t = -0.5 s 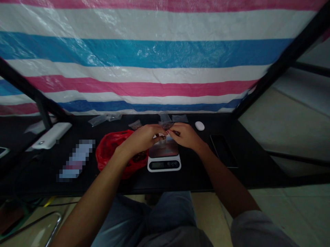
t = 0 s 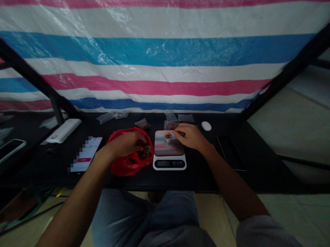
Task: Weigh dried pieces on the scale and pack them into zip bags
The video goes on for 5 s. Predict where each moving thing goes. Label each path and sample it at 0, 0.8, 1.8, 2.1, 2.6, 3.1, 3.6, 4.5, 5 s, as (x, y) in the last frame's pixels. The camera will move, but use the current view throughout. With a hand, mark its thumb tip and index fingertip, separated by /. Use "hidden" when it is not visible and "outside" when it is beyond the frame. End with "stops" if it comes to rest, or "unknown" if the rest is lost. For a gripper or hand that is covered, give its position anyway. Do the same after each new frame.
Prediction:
left hand: (141, 147)/(147, 145) (144, 149)/(148, 151) (166, 133)/(169, 136) (166, 134)/(172, 136) (167, 129)/(171, 130) (135, 152)/(141, 151) (138, 152)/(143, 150) (144, 153)/(149, 155) (148, 141)/(154, 142)

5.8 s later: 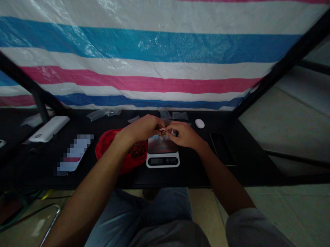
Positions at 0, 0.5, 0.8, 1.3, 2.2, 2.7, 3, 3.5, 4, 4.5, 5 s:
left hand: (161, 132)/(166, 132) (162, 133)/(169, 132) (160, 131)/(168, 131) (163, 130)/(168, 130) (159, 132)/(163, 129) (159, 132)/(163, 126) (155, 136)/(156, 134) (151, 137)/(153, 139) (157, 120)/(160, 121) (159, 124)/(158, 127) (157, 117)/(167, 110)
right hand: (168, 133)/(164, 134) (169, 133)/(167, 136) (168, 134)/(167, 136) (168, 133)/(166, 135) (170, 141)/(168, 144) (163, 130)/(163, 131) (162, 129)/(161, 131) (165, 126)/(164, 130) (169, 123)/(167, 127) (183, 112)/(180, 117) (183, 112)/(180, 116)

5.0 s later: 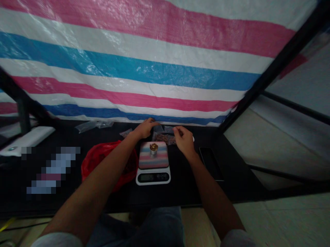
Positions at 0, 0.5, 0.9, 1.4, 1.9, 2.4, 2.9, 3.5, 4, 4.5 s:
small clear plastic cup: (154, 149) (154, 149) (154, 149) (154, 149) (154, 149) (158, 148) (162, 146) (161, 141) (159, 142) (155, 149)
small clear zip bag: (158, 128) (156, 126) (141, 129) (141, 146) (146, 149) (148, 149) (150, 148) (153, 144) (147, 142) (145, 126)
left hand: (150, 131)/(160, 125) (153, 130)/(155, 126) (139, 132)/(145, 125) (143, 151)/(143, 143) (149, 153)/(145, 146) (154, 156)/(150, 146) (157, 152)/(156, 143) (157, 151)/(158, 142) (151, 146)/(151, 137) (150, 128)/(147, 126)
right hand: (174, 128)/(172, 131) (170, 130)/(168, 132) (161, 140)/(158, 135) (158, 153)/(156, 143) (156, 153)/(152, 147) (156, 151)/(151, 145) (156, 148)/(153, 143) (155, 146)/(156, 135) (158, 147)/(157, 137) (155, 154)/(153, 146)

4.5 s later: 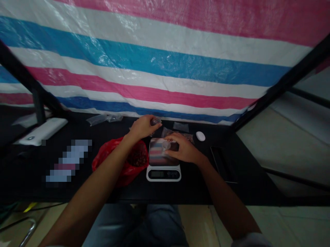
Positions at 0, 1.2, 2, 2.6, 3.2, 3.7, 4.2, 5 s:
small clear zip bag: (156, 122) (156, 130) stops
red plastic bag of dried pieces: (121, 161) (125, 157) (123, 149) (120, 156) (120, 159) (122, 163) (119, 160) (119, 160)
left hand: (161, 124)/(157, 122) (120, 144)/(119, 127) (105, 161)/(119, 159) (116, 139)/(109, 132) (118, 141)/(119, 135) (120, 175)/(127, 172) (117, 175)/(134, 158) (124, 160)/(132, 160)
right hand: (166, 151)/(164, 142) (171, 138)/(168, 136) (170, 140)/(166, 139) (169, 141)/(165, 142) stops

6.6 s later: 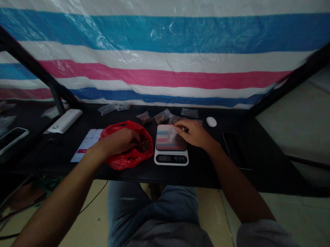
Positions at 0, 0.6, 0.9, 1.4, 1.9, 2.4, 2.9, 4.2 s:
left hand: (135, 142)/(140, 144) (157, 130)/(163, 131) (170, 127)/(173, 129) (172, 129)/(176, 134) (172, 128)/(175, 134) (174, 132)/(180, 132) (168, 128)/(171, 128) unknown
right hand: (176, 128)/(172, 129) (179, 124)/(175, 124) (179, 124)/(175, 124) (179, 125)/(174, 125) (180, 123)/(176, 124) (181, 126)/(175, 126) (179, 124)/(175, 126) (177, 126)/(173, 128)

